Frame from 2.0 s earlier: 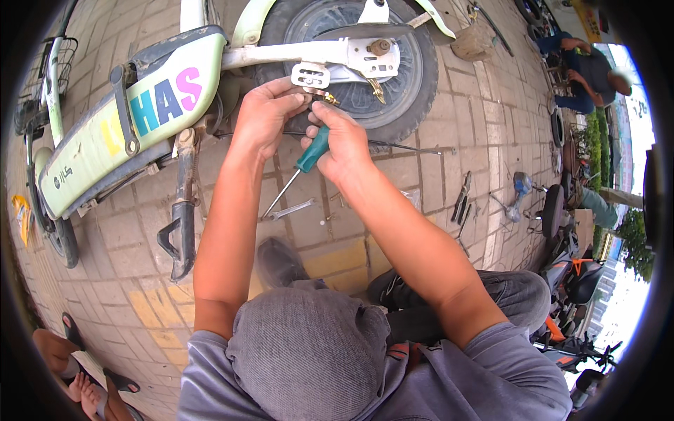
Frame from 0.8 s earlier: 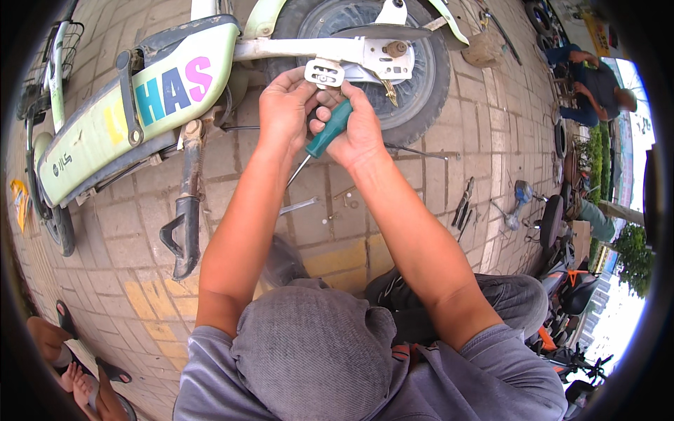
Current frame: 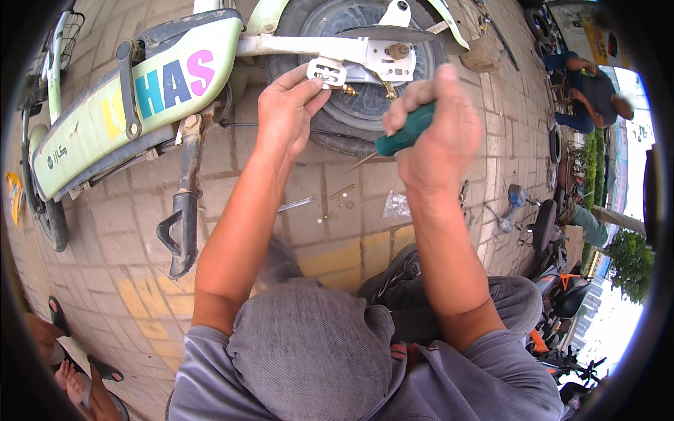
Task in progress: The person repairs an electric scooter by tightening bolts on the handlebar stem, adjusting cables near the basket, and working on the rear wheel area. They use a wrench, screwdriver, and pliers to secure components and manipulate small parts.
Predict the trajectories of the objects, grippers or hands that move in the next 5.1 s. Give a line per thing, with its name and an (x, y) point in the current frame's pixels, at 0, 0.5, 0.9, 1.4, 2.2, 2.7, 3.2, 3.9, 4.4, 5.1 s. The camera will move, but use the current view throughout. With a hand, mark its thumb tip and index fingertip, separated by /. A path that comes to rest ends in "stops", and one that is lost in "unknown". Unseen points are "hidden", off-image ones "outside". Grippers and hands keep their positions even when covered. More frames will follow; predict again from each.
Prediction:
green-handled screwdriver: (388, 146) (368, 56) (361, 44) (372, 54) (363, 54) (359, 52) (354, 50) (344, 49) (363, 57) (385, 64)
small silver wrench: (296, 204) (296, 204) (296, 204) (296, 204) (296, 204) (296, 204) (296, 204) (306, 200) (316, 138) (313, 117)
left hand: (316, 79)/(318, 65) (316, 77)/(318, 66) (318, 77)/(319, 66) (317, 76)/(319, 65) (315, 75)/(318, 64) (314, 78)/(319, 65) (312, 78)/(317, 64) (290, 208)/(293, 200) (318, 128)/(323, 132) (327, 98)/(339, 95)
right hand: (450, 67)/(416, 95) outside/(402, 18) outside (378, 63)/(365, 10) (364, 41)/outside (390, 57)/outside (375, 53)/(388, 18) (388, 42)/(375, 12) (426, 62)/(421, 34) (402, 53)/(390, 46)

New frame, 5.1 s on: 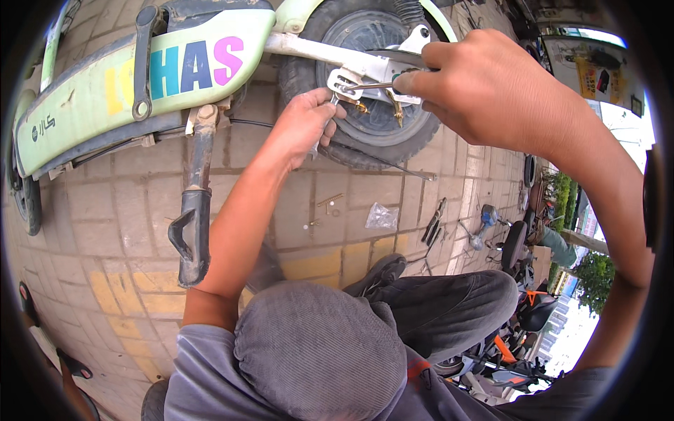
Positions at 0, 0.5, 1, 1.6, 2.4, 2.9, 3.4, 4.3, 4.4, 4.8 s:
green-handled screwdriver: (394, 84) (381, 82) (379, 86) (377, 75) (383, 84) (391, 260) (366, 249) stops
small silver wrench: (324, 126) (323, 128) (332, 110) (328, 110) (332, 128) (313, 189) (291, 227) stops
dark-handled pliers: (434, 222) (434, 222) (434, 222) (434, 222) (434, 222) (434, 222) (432, 219) (411, 200) (394, 200) (350, 172)
black brake cable: (342, 145) (342, 145) (342, 145) (342, 145) (342, 145) (342, 145) (342, 145) (346, 114) stops
left hand: (333, 108)/(344, 107) (336, 108)/(349, 106) (337, 105)/(348, 106) (333, 106)/(348, 104) (336, 108)/(349, 105) (303, 194)/(301, 197) (276, 115)/(275, 123) (331, 98)/(333, 99) stops
right hand: (429, 84)/(417, 74) (431, 112)/(424, 100) (440, 111)/(432, 102) (426, 93)/(413, 83) (436, 115)/(434, 106) (395, 261)/(386, 254) (417, 220)/(432, 221) (399, 230)/(389, 225) (379, 236)/(369, 227) (326, 218)/(316, 199)

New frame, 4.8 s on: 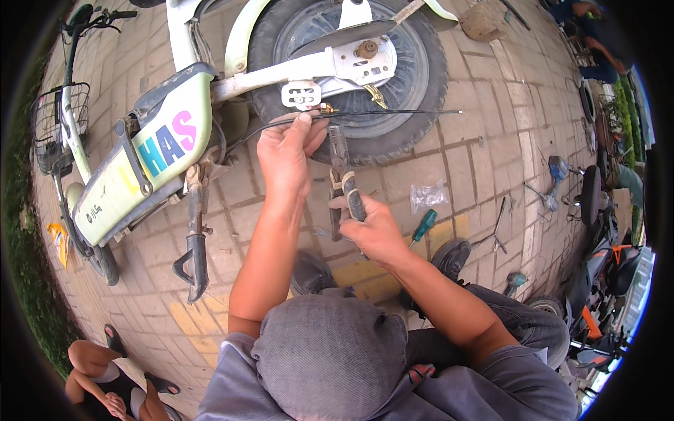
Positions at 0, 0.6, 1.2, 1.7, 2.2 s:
dark-handled pliers: (342, 177) (335, 157) (334, 157) (334, 159) (347, 160)
black brake cable: (345, 114) (347, 128) (348, 128) (347, 130) (357, 129)
left hand: (304, 115)/(311, 111) (306, 130)/(312, 125) (306, 132)/(314, 128) (305, 135)/(314, 132) (366, 173)/(354, 160)
right hand: (343, 225)/(334, 207) (333, 210)/(327, 186) (337, 210)/(329, 182) (339, 211)/(335, 184) (340, 212)/(358, 177)

